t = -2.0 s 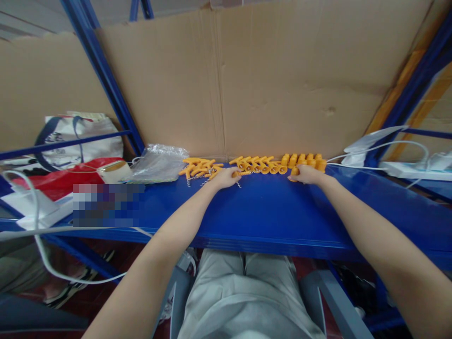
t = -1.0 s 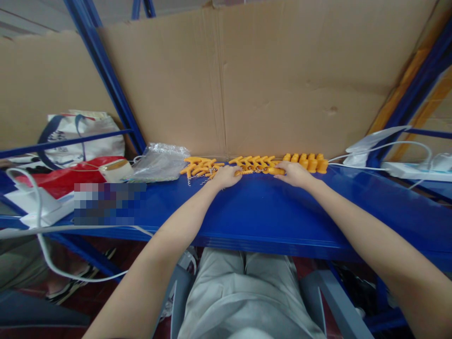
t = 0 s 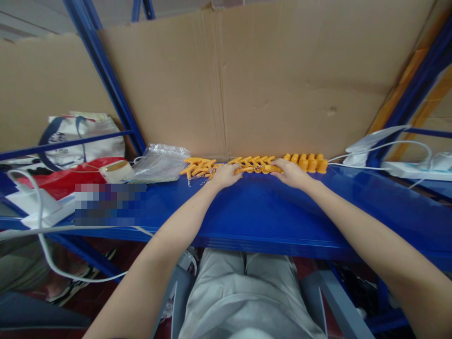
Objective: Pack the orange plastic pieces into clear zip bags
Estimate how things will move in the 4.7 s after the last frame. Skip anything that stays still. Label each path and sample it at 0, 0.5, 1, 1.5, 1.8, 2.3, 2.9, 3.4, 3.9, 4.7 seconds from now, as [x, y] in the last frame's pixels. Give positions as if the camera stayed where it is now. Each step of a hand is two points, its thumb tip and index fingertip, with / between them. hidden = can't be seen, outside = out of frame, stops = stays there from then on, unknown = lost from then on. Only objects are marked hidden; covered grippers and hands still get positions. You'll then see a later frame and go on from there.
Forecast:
orange plastic corkscrew sleeve: [275, 169] [274, 169] [267, 171] [264, 168] stops
left hand: [240, 173]/[240, 170] [240, 174]/[240, 172] [244, 174]/[244, 171] [247, 172]/[243, 165] [247, 171]/[243, 166] stops

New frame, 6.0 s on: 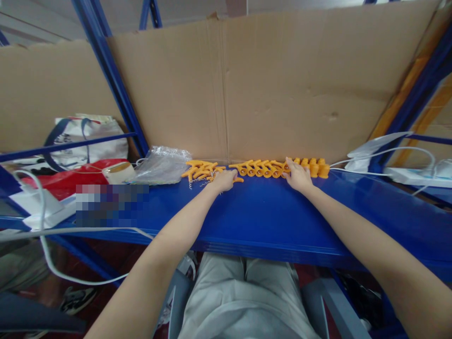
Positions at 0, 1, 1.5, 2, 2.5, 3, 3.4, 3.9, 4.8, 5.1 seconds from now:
orange T-handle corkscrew: [235, 180] [235, 181] [242, 185] [244, 185] [243, 184] [243, 182] [243, 179] [243, 177] [243, 173] [245, 172]
orange plastic corkscrew sleeve: hidden hidden hidden hidden [298, 175] [297, 180] [296, 176] [273, 172] [266, 171] [265, 172]
left hand: [231, 179]/[235, 179] [229, 183]/[238, 182] [241, 185]/[241, 183] [242, 185]/[241, 184] [242, 186]/[238, 184] [243, 184]/[239, 181] [243, 181]/[240, 177] [243, 178]/[241, 174] [246, 175]/[243, 169] [248, 174]/[244, 169]
right hand: [284, 171]/[284, 158] [289, 157]/[287, 151] [287, 165]/[282, 160] [295, 167]/[293, 166] [296, 171]/[296, 165] [291, 179]/[295, 178] [287, 182]/[295, 179] [273, 176]/[268, 171] [269, 176]/[266, 166] [269, 167]/[267, 169]

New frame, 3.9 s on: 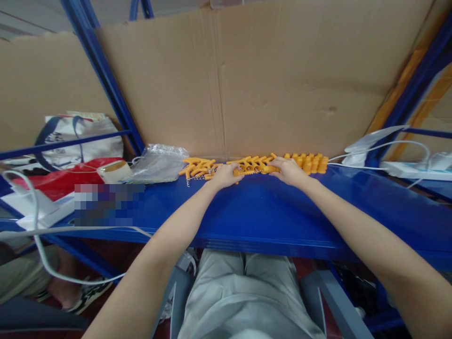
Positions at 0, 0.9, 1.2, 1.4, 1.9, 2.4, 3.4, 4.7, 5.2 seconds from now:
orange T-handle corkscrew: [241, 173] [241, 170] [242, 169] [242, 169] [242, 168] [242, 168] [242, 169] [266, 155] [262, 157]
left hand: [241, 175]/[239, 170] [244, 172]/[241, 166] [246, 170]/[242, 166] [246, 170]/[241, 166] [246, 170]/[241, 166] [247, 170]/[242, 165] [249, 171]/[241, 167] [229, 175]/[233, 171] [228, 177]/[237, 173]
right hand: [271, 172]/[265, 167] [267, 172]/[264, 162] [266, 163]/[265, 165] [266, 171]/[265, 162] [265, 162]/[265, 171] [266, 162]/[264, 171] [264, 164]/[267, 172] [269, 166]/[269, 159] [293, 156]/[289, 148]

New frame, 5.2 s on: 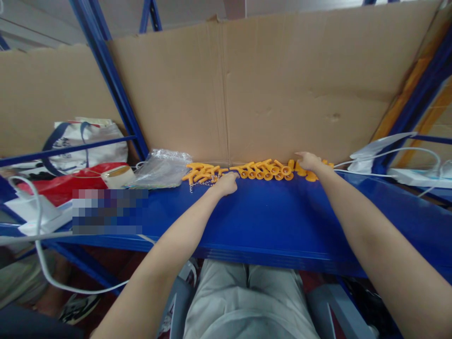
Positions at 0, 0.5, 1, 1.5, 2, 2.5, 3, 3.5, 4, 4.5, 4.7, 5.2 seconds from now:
orange T-handle corkscrew: hidden hidden [227, 192] [233, 190] [239, 187] [241, 193] [244, 194] [248, 191] [249, 188] [249, 181] [248, 179] [245, 176]
orange plastic corkscrew sleeve: hidden hidden [300, 166] [301, 155] [300, 180] [295, 181] [287, 181] [283, 180] [280, 178] [274, 176] [275, 175] [279, 173]
left hand: [231, 183]/[240, 179] [234, 183]/[241, 180] [226, 184]/[231, 181] [234, 185]/[239, 181] [235, 188]/[245, 184] [246, 190]/[239, 189] [242, 186]/[240, 181] [244, 194]/[241, 190] [245, 191]/[244, 190] [248, 184]/[247, 181] [247, 183]/[247, 178] [244, 181]/[244, 176]
right hand: [297, 161]/[293, 154] [292, 166]/[291, 162] [300, 167]/[300, 161] [302, 151]/[306, 145] [294, 175]/[296, 174] [284, 179]/[290, 178] [282, 188]/[282, 183] [279, 186]/[280, 182] [278, 183]/[275, 178] [273, 180]/[266, 173] [274, 178]/[267, 171] [280, 176]/[273, 170]

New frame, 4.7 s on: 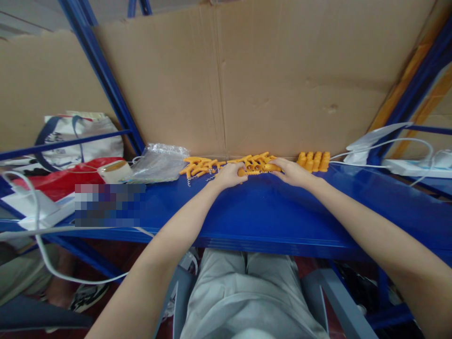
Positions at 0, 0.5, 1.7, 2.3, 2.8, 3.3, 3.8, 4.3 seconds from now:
right hand: [272, 171]/[265, 164] [277, 169]/[270, 163] [272, 171]/[265, 167] [263, 175]/[259, 170] [272, 178]/[264, 170] [269, 164]/[264, 172] [268, 160]/[267, 174] [267, 164]/[271, 173]

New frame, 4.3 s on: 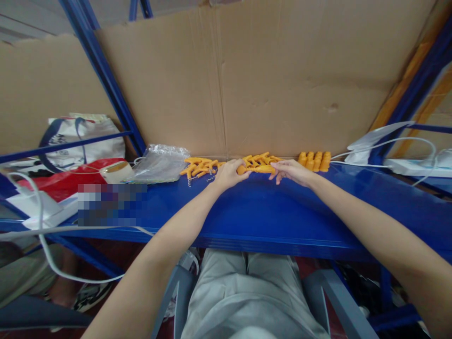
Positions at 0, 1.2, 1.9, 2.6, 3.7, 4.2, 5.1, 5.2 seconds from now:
orange T-handle corkscrew: [245, 169] [250, 169] [252, 171] [251, 170] [246, 169] [294, 148] [287, 162] [288, 162]
orange plastic corkscrew sleeve: [266, 169] [269, 167] [271, 169] [269, 170] [267, 169] [304, 154] [293, 167] [294, 167]
left hand: [248, 172]/[245, 167] [258, 170]/[250, 169] [260, 172]/[252, 172] [256, 171]/[251, 166] [252, 171]/[248, 165] [230, 170]/[229, 166] [220, 175]/[224, 171] [219, 174]/[223, 171]
right hand: [268, 164]/[271, 173] [270, 155]/[274, 167] [272, 157]/[275, 169] [269, 158]/[276, 174] [265, 164]/[268, 167] [297, 156]/[297, 150] [293, 169]/[292, 164] [293, 169]/[291, 163]

